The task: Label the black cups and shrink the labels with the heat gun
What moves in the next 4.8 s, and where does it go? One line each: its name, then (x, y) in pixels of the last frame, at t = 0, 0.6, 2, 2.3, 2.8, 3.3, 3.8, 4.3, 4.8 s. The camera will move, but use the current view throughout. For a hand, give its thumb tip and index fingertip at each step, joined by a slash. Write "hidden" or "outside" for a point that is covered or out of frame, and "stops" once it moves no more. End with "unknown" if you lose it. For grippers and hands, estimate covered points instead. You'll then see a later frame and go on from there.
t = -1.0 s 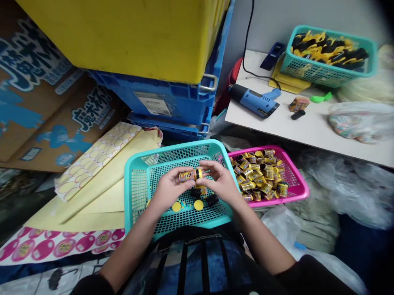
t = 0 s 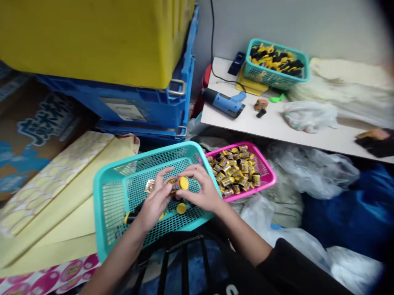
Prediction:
black cup with yellow lid: hidden hidden hidden hidden hidden (126, 221) (142, 210) (152, 184) (156, 186)
printed label sleeve: hidden hidden (160, 183) (164, 175) (163, 171) (139, 188) (129, 186) (132, 190) (140, 190)
left hand: (172, 181)/(172, 170) (160, 188)/(164, 184) (154, 182)/(150, 184) (163, 181)/(157, 173) (161, 177)/(156, 162) (150, 194)/(149, 167) (130, 186)/(127, 180) (125, 188)/(129, 185) (134, 185)/(139, 183)
right hand: (179, 191)/(182, 176) (205, 165)/(205, 165) (165, 177)/(171, 180) (166, 172)/(175, 177) (166, 169)/(168, 171) (139, 187)/(148, 187) (147, 214)/(137, 210) (150, 189)/(148, 181) (158, 192)/(159, 179)

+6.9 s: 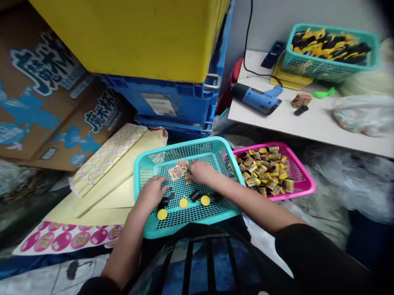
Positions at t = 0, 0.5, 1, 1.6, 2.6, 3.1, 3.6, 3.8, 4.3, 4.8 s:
black cup with yellow lid: (163, 202) (163, 202) (163, 202) (168, 197) (175, 171) (173, 171) (173, 175) (176, 176) (191, 176) hidden
printed label sleeve: hidden (176, 171) (173, 168) (158, 172) (164, 173) (165, 173) (167, 176) (170, 179) (184, 176) hidden
left hand: (168, 185)/(169, 182) (173, 193)/(172, 190) (173, 169)/(167, 160) (157, 169)/(154, 171) (160, 167)/(164, 167) (161, 166)/(164, 167) (176, 181)/(174, 170) (182, 182)/(178, 173) (184, 176)/(182, 162) (167, 211)/(168, 208)
right hand: (189, 176)/(189, 172) (178, 167)/(179, 168) (172, 166)/(176, 158) (172, 205)/(167, 199) (182, 174)/(181, 166) (177, 172)/(179, 166) (179, 170)/(171, 164) (181, 174)/(172, 173) (190, 186)/(190, 170) (308, 152)/(309, 149)

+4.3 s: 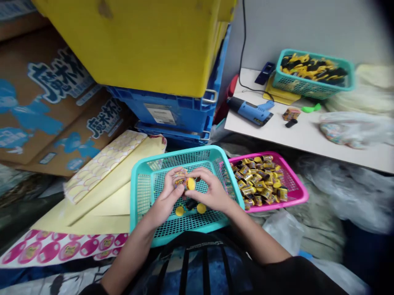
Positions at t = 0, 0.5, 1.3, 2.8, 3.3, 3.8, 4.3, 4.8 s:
black cup with yellow lid: (154, 222) (154, 222) (154, 222) (183, 180) (179, 181) (184, 185) (206, 174) hidden
printed label sleeve: hidden hidden (172, 178) (173, 185) (171, 183) (178, 186) (197, 178) hidden
left hand: (182, 183)/(180, 170) (163, 219)/(164, 216) (161, 182)/(164, 182) (174, 179)/(177, 179) (179, 184)/(178, 177) (187, 188)/(184, 181) (184, 179)/(185, 170) (195, 198)/(196, 196)
right hand: (187, 193)/(187, 177) (297, 162)/(299, 159) (173, 176)/(176, 177) (188, 184)/(187, 176) (181, 190)/(182, 179) (186, 179)/(179, 180) (205, 182)/(206, 171) (284, 164)/(284, 161)

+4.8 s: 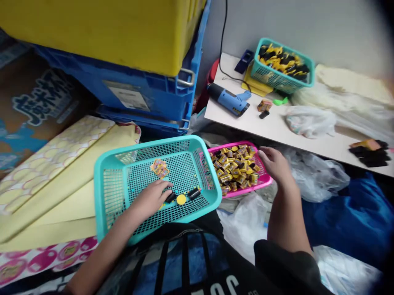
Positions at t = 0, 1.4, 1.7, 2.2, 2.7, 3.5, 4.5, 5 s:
black cup with yellow lid: (181, 199) (186, 164) (187, 168) (176, 166) (173, 167) (176, 159) (170, 164) (166, 173)
left hand: (172, 193)/(173, 190) (162, 176)/(158, 173) (158, 170)/(158, 171) (165, 177)/(160, 157) (162, 175)/(158, 158) (148, 164)/(149, 164) (156, 164)/(158, 163) (168, 178)/(165, 168)
right hand: (256, 153)/(256, 151) (188, 168)/(188, 160) (189, 160)/(185, 161) (162, 174)/(162, 171) (158, 170)/(161, 172) (181, 162)/(179, 153) (170, 170)/(171, 158) (173, 169)/(161, 167)

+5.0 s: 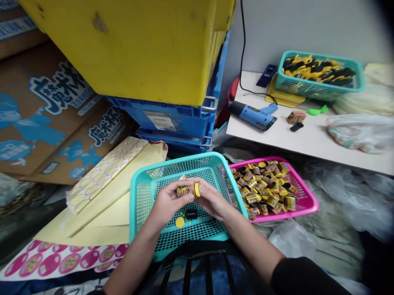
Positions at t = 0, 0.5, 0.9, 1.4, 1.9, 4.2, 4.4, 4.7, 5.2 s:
black cup with yellow lid: (193, 190) (192, 190) (292, 172) hidden hidden hidden hidden hidden hidden
printed label sleeve: (184, 191) (185, 190) (290, 173) hidden hidden hidden hidden hidden hidden
round yellow lid: (180, 222) (180, 222) (180, 222) (181, 222) (179, 222) hidden (178, 202) (179, 210) (166, 216)
black cup without lid: (191, 214) (191, 214) (191, 214) (191, 214) (205, 186) hidden hidden hidden hidden
black cup without lid: (216, 213) (216, 213) (216, 213) (216, 213) (216, 213) (216, 213) (216, 213) (216, 213) (205, 207)
left hand: (194, 195)/(192, 185) (188, 188)/(188, 182) (197, 192)/(195, 180) (178, 221)/(181, 215) (179, 223)/(181, 223) unknown
right hand: (199, 187)/(187, 183) (194, 197)/(190, 180) (284, 174)/(285, 170) (222, 185)/(220, 182) (201, 193)/(199, 184) (308, 69)/(298, 75) (248, 154)/(240, 150) (224, 210)/(214, 208) (207, 216)/(202, 206)

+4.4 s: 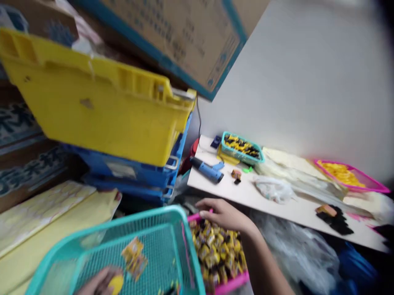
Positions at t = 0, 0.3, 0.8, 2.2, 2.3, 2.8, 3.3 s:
round yellow lid: (116, 284) outside outside hidden hidden hidden hidden
black cup without lid: (168, 291) (168, 291) (154, 285) (178, 289) (179, 275) (174, 260) (164, 264)
printed label sleeve: (132, 250) (132, 250) (132, 250) (132, 250) (132, 250) (129, 248) (131, 260)
left hand: (124, 288)/(132, 270) outside/(119, 287) outside (100, 279)/(105, 285) (110, 272)/(114, 275) (131, 255)/(128, 254) (135, 262)/(128, 262)
right hand: (200, 212)/(194, 206) (177, 283)/(165, 283) outside/(150, 284) outside/(175, 283) (172, 294)/(174, 265) (169, 270)/(165, 256) (155, 279)/(157, 267)

